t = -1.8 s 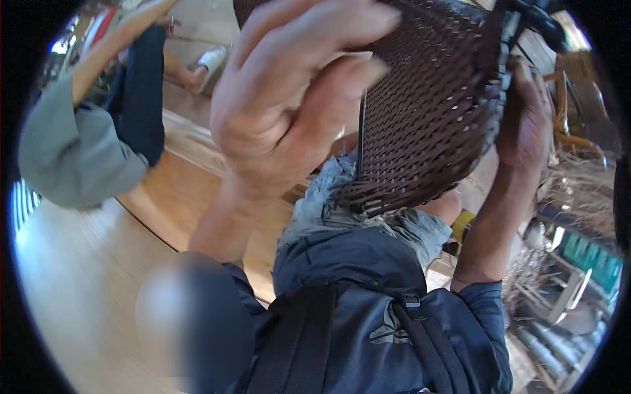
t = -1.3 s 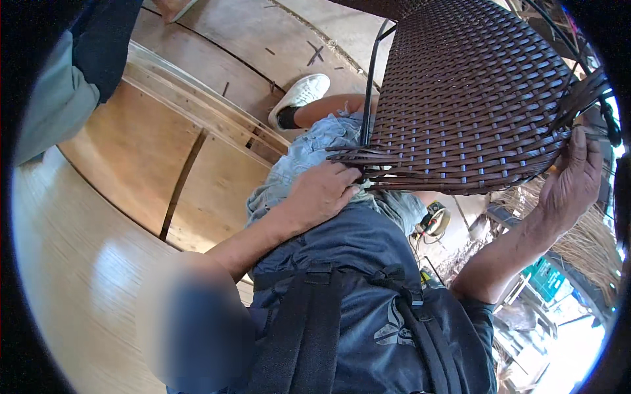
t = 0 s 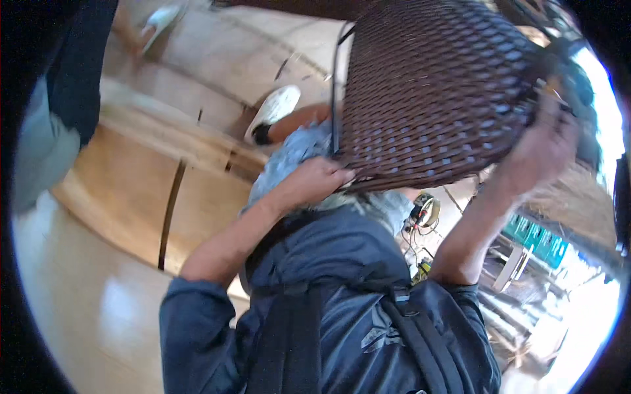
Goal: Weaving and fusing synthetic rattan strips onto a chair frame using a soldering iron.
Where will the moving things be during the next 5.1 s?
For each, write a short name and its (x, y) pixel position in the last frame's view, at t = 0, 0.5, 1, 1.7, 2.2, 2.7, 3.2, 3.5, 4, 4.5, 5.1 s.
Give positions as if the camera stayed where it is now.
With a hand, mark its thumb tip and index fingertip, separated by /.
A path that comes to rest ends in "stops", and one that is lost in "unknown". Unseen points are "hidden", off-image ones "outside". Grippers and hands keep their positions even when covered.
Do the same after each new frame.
brown woven rattan chair: (429, 98) (417, 40) (503, 47) (507, 50) (380, 42) (339, 18) (427, 64) (492, 61) (498, 56) (486, 61) (469, 77)
hammer: hidden hidden hidden hidden (399, 286) (373, 285) (404, 282) (426, 279) (525, 166) (523, 157) (451, 235)
left hand: (349, 176)/(334, 184) (333, 176)/(314, 180) (314, 138)/(295, 137) (477, 73)/(502, 76) outside unknown
right hand: (545, 93)/(551, 98) (516, 84)/(514, 84) (510, 77)/(511, 80) (513, 71)/(501, 64) (443, 255)/(441, 254) (364, 287)/(368, 288) (363, 305)/(367, 304) (415, 270)/(421, 268) (483, 187)/(497, 165) (479, 169)/(504, 148) (427, 237)/(428, 236)

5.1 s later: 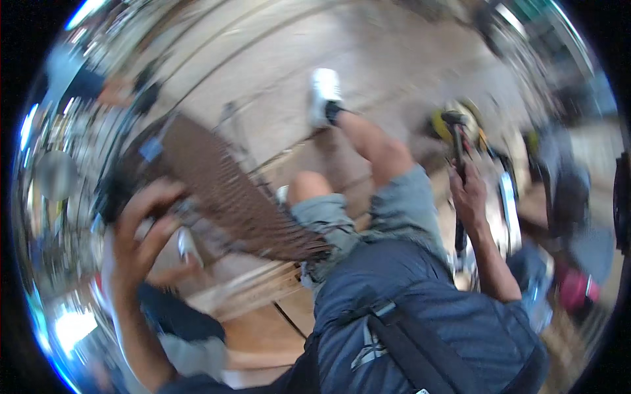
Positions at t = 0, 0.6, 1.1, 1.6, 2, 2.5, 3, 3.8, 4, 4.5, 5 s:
brown woven rattan chair: (212, 187) (213, 188) (207, 174) (193, 171) (174, 177) (162, 178) (158, 181) (158, 176) (161, 174) stops
black soldering iron with red band: hidden hidden (469, 135) (483, 113) (325, 145) (247, 191) (233, 206) (195, 227) (193, 221) (195, 217) (210, 204)
left hand: (170, 227)/(169, 192) (156, 248)/(151, 217) (172, 234)/(166, 205) (177, 230)/(174, 202) (186, 222)/(180, 183) (186, 218)/(182, 178) (191, 218)/(186, 183) stops
right hand: (451, 181)/(454, 176) (470, 147)/(471, 149) (463, 136)/(464, 136) (478, 122)/(476, 118) (391, 157)/(375, 128) (357, 185)/(342, 143) (362, 193)/(343, 147) (368, 206)/(339, 155) stops

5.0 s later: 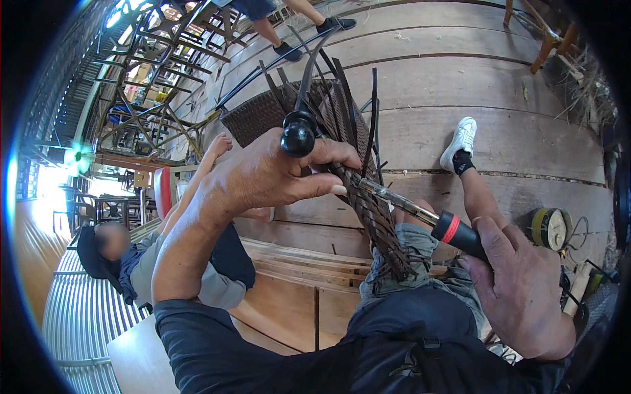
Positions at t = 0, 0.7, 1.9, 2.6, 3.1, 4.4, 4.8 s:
brown woven rattan chair: (333, 138) (331, 136) (331, 141) (337, 138) (343, 147) stops
black soldering iron with red band: (447, 228) (431, 98) (383, 104) (376, 104) (452, 113) (456, 214) (453, 215)
left hand: (337, 192)/(352, 162) (340, 192)/(351, 161) (337, 195)/(337, 166) (331, 197)/(347, 188) (329, 195)/(345, 183) (325, 201)/(345, 187) (323, 202)/(345, 187)
right hand: (476, 271)/(485, 219) (390, 175)/(412, 157) (353, 171)/(369, 142) (353, 167)/(372, 148) (443, 169)/(448, 149) (486, 251)/(491, 201) (486, 252)/(492, 203)

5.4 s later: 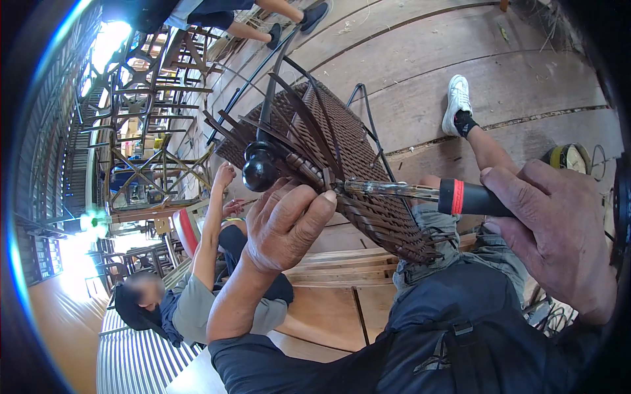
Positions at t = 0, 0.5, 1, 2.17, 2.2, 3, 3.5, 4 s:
brown woven rattan chair: (325, 158) (323, 155) (320, 153) (311, 153) (310, 153) (312, 152) (308, 154) (309, 147)
black soldering iron with red band: (454, 196) (453, 201) (452, 206) (446, 209) (446, 209) (445, 207) (519, 109) (344, 110)
left hand: (321, 215)/(335, 196) (325, 213)/(336, 195) (326, 211)/(338, 196) (326, 212)/(340, 195) (326, 212)/(340, 194) (324, 213)/(340, 194) (327, 209)/(339, 192) (328, 203)/(334, 193)
right hand: (502, 231)/(495, 178) (504, 240)/(499, 191) (504, 246)/(494, 181) (516, 258)/(485, 179) (515, 258)/(485, 179) (508, 255)/(494, 182) (449, 171)/(469, 150) (331, 176)/(344, 157)

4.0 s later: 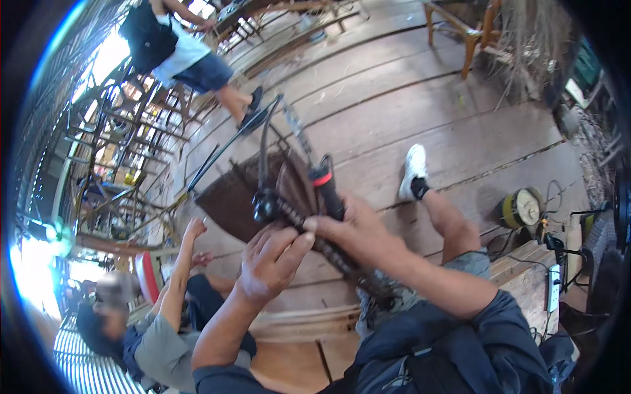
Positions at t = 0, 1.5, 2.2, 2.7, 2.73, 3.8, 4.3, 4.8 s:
brown woven rattan chair: (291, 202) (291, 209) (295, 222) (302, 229) (301, 231) (308, 225) stops
black soldering iron with red band: (320, 175) (306, 173) (304, 169) (309, 165) (309, 165) (309, 169) (349, 154) (420, 242)
left hand: (303, 249)/(310, 238) (292, 248)/(305, 226) (320, 265)/(300, 227) (515, 355)/(545, 343) (510, 356)/(540, 344) (276, 262)/(303, 228) (287, 241)/(293, 213) (291, 233)/(301, 215)
right hand: (307, 226)/(317, 213) (303, 204)/(307, 212) (301, 202)/(305, 209) (302, 199)/(306, 205) (302, 200)/(305, 207) (305, 205)/(307, 210) (350, 183)/(345, 192) (441, 257)/(436, 229)

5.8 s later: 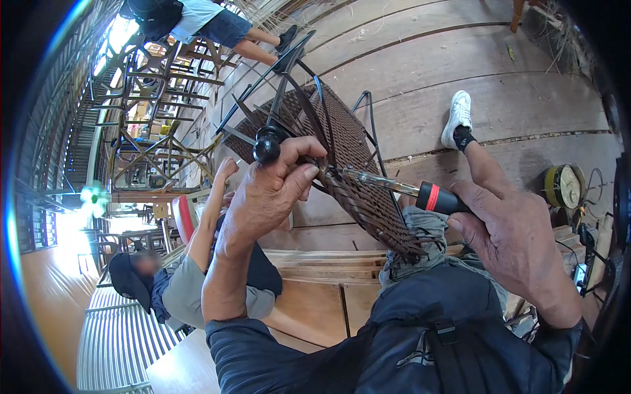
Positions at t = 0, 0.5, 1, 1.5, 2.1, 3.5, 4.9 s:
brown woven rattan chair: (330, 153) (330, 152) (329, 153) (328, 152) (318, 157) (311, 160) (309, 168)
black soldering iron with red band: (429, 196) (422, 193) (418, 193) (417, 192) (418, 191) (417, 194) (417, 197)
left hand: (311, 171)/(317, 153) (313, 171)/(317, 160) (312, 172)/(320, 156) (314, 171)/(320, 156) (319, 171)/(318, 159) (322, 166)/(318, 158) (325, 164)/(323, 155)
right hand: (462, 225)/(464, 189) (457, 221)/(461, 188) (453, 220)/(456, 185) (455, 223)/(458, 185) (453, 226)/(446, 167) (450, 235)/(445, 182) (437, 240)/(461, 198)

